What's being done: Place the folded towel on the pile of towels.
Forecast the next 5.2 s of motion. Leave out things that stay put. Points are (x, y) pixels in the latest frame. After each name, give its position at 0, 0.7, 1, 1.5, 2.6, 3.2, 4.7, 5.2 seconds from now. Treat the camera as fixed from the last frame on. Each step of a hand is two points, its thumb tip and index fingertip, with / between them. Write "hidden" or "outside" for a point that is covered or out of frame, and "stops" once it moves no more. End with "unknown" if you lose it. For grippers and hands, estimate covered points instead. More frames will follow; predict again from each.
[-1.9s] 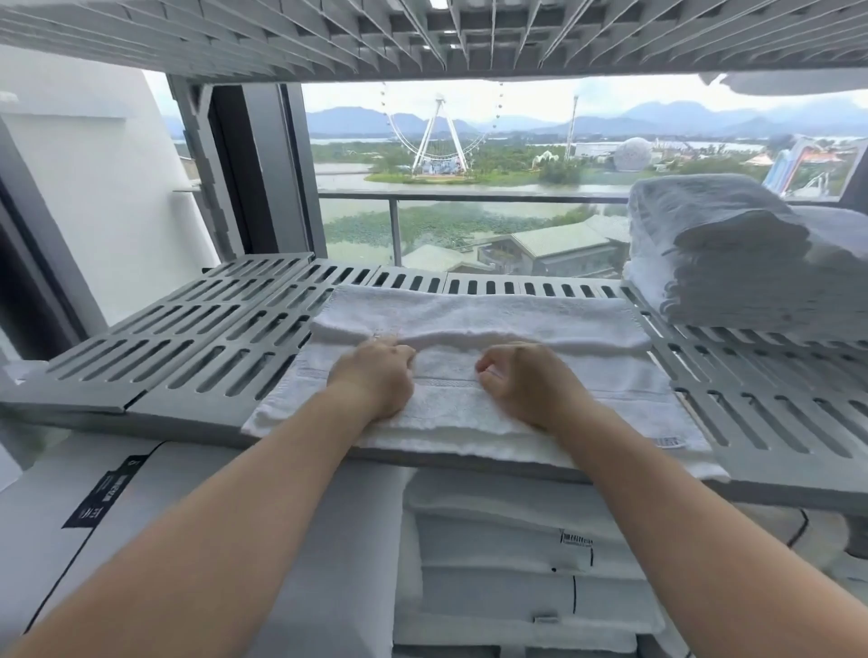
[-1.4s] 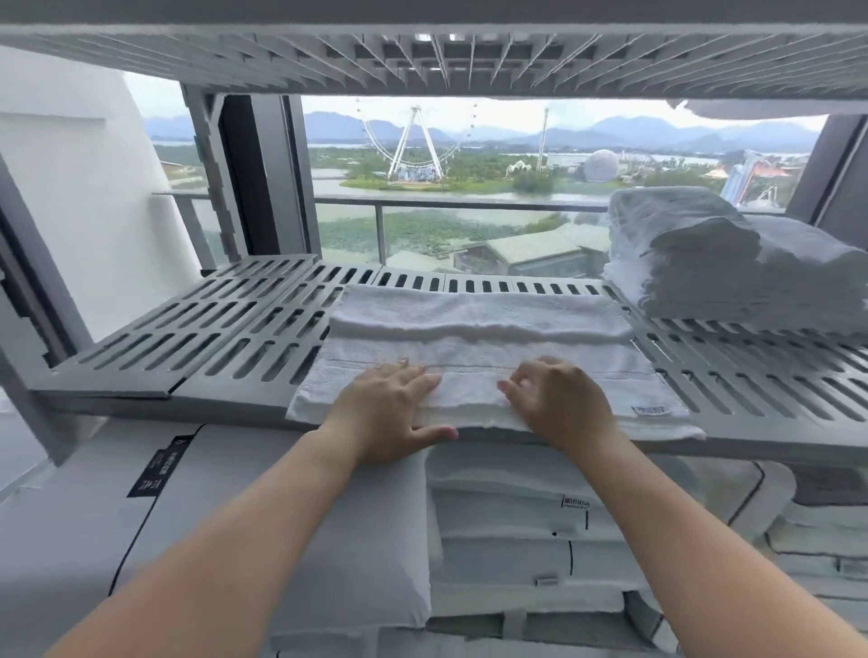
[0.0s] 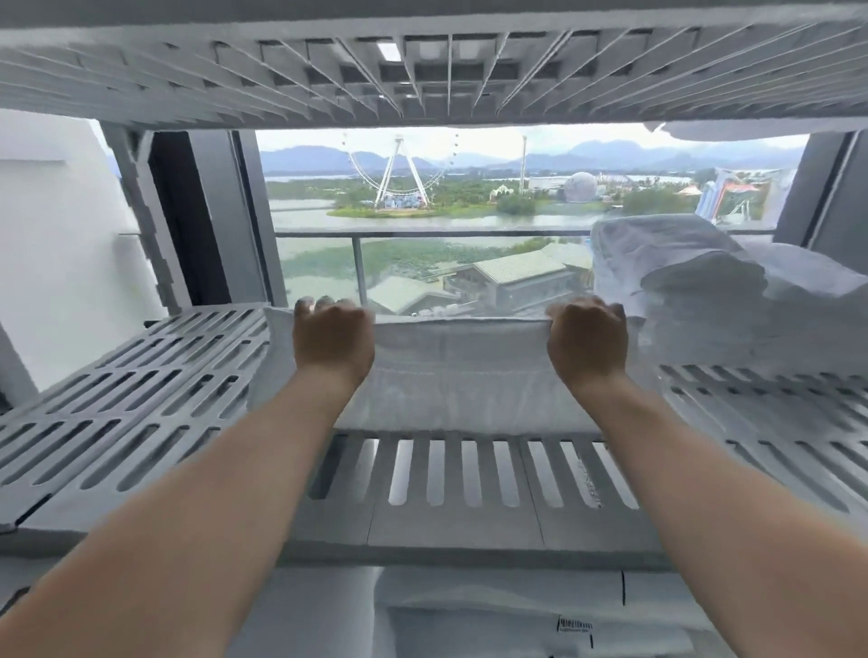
white towel: (458, 373) (450, 391) (451, 388) (435, 391) (445, 387) (429, 385) (345, 372) (364, 375)
left hand: (340, 326)/(355, 329) (354, 346)/(361, 349) (367, 345)/(385, 337) (483, 372)/(466, 350) (502, 373)/(479, 351) (456, 388)/(439, 358) (271, 371)/(295, 336) (316, 298)/(351, 332)
right hand: (578, 324)/(561, 324) (513, 332)/(515, 328) (511, 347)/(515, 350) (577, 361)/(587, 358) (579, 334)/(567, 357) (543, 304)/(528, 314) (279, 376)/(292, 366) (304, 376)/(307, 375)

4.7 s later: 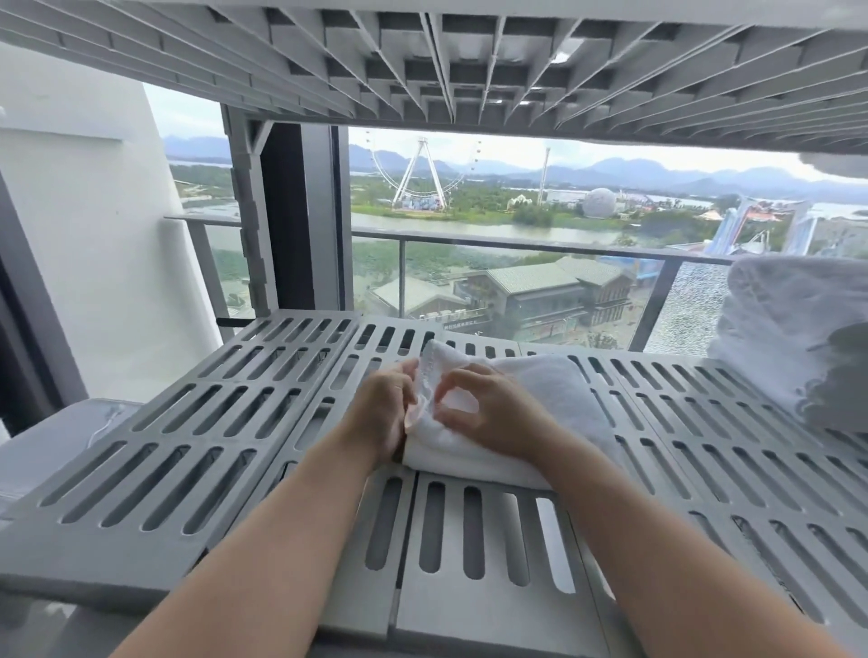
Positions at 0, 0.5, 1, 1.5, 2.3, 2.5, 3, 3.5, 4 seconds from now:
white towel: (502, 414) (512, 416) (501, 428) (555, 449) outside outside outside outside outside
left hand: (419, 405)/(433, 363) (458, 322)/(486, 361) (481, 381)/(449, 368) (517, 386)/(489, 396) (846, 445)/(812, 444) outside outside outside outside
right hand: (434, 414)/(435, 398) (457, 415)/(448, 409) (524, 387)/(524, 371) (610, 411)/(637, 419) outside outside outside outside outside

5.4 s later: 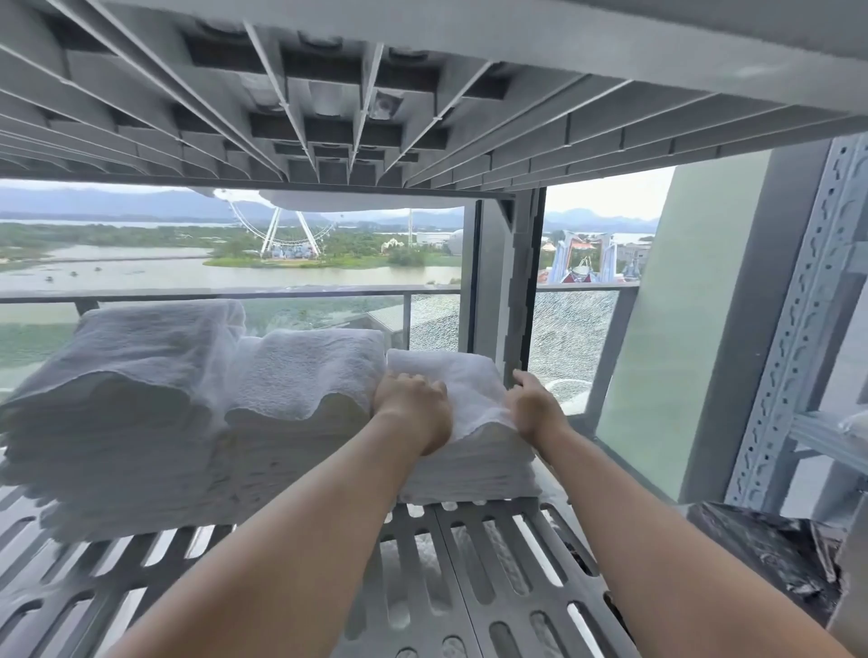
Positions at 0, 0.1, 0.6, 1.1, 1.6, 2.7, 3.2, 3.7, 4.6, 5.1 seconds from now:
left hand: (434, 399)/(427, 385) (440, 400)/(425, 382) (437, 400)/(427, 382) (491, 429)/(471, 390) (486, 484)/(469, 387) (439, 385)/(434, 395) (452, 370)/(439, 374) (346, 351)/(339, 357) (330, 321)/(315, 323) unknown
right hand: (515, 395)/(504, 381) (517, 383)/(511, 358) (463, 401)/(461, 374) (502, 407)/(494, 408) (504, 399)/(485, 403) (440, 435)/(450, 402) (424, 462)/(451, 391) (411, 437)/(424, 403) (287, 431)/(314, 382) (269, 512)/(302, 403)

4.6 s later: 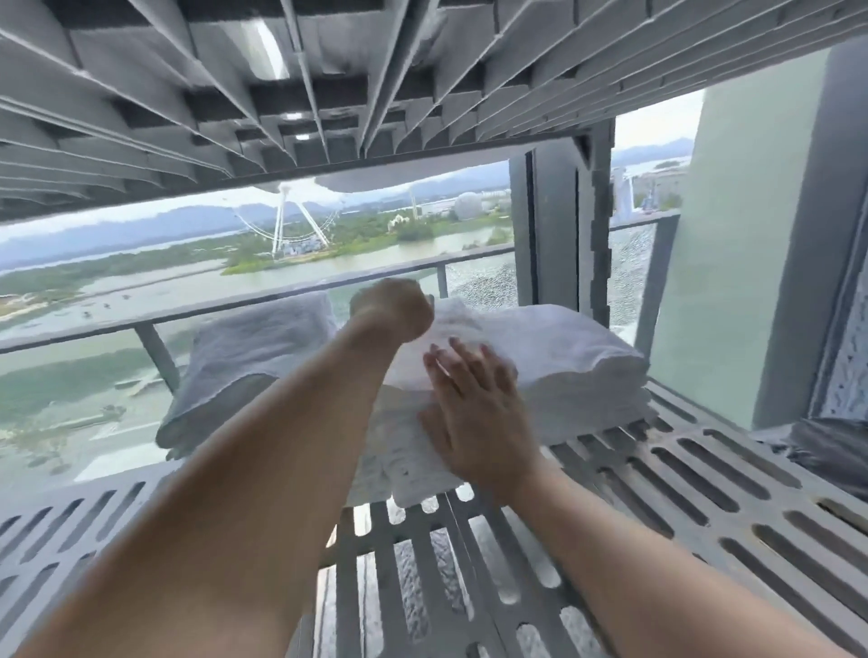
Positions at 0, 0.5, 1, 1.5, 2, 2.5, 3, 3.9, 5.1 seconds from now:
right hand: (423, 405)/(433, 355) (418, 484)/(427, 377) (413, 465)/(423, 384) (454, 345)/(451, 329) (455, 389)/(455, 352) (429, 484)/(441, 393) (411, 475)/(438, 380) (244, 466)/(280, 378) (204, 409)/(244, 376)

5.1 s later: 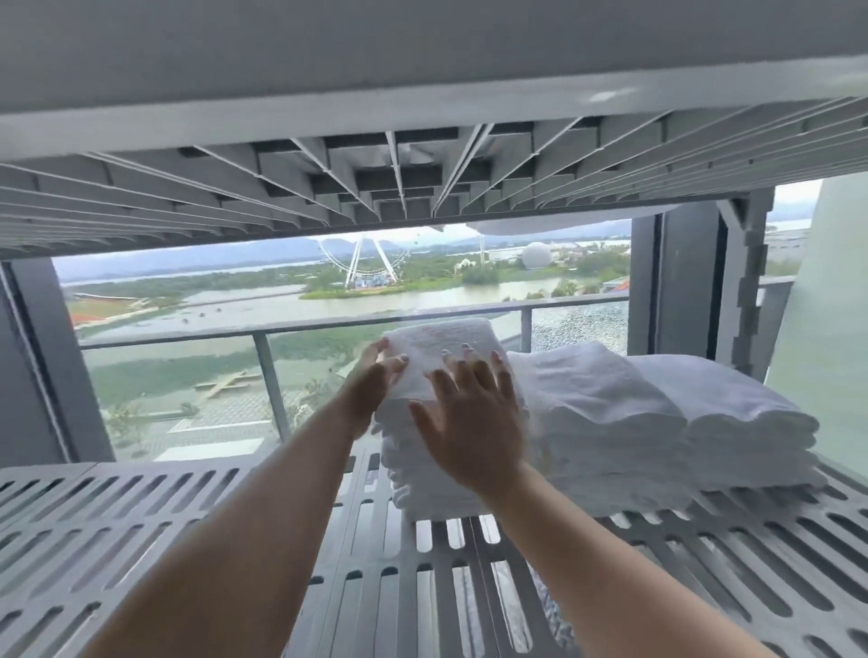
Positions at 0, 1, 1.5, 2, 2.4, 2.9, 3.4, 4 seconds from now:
left hand: (404, 361)/(392, 339) (414, 378)/(406, 352) (415, 371)/(411, 348) (427, 364)/(424, 351) (475, 336)/(469, 326) (486, 353)/(479, 350) (474, 349)/(468, 346) (474, 340)/(461, 341)
right hand: (415, 400)/(436, 379) (394, 466)/(418, 396) (408, 463)/(435, 395) (415, 450)/(441, 390) (440, 430)/(448, 383) (441, 436)/(455, 388) (437, 454)/(449, 394) (445, 468)/(454, 405)

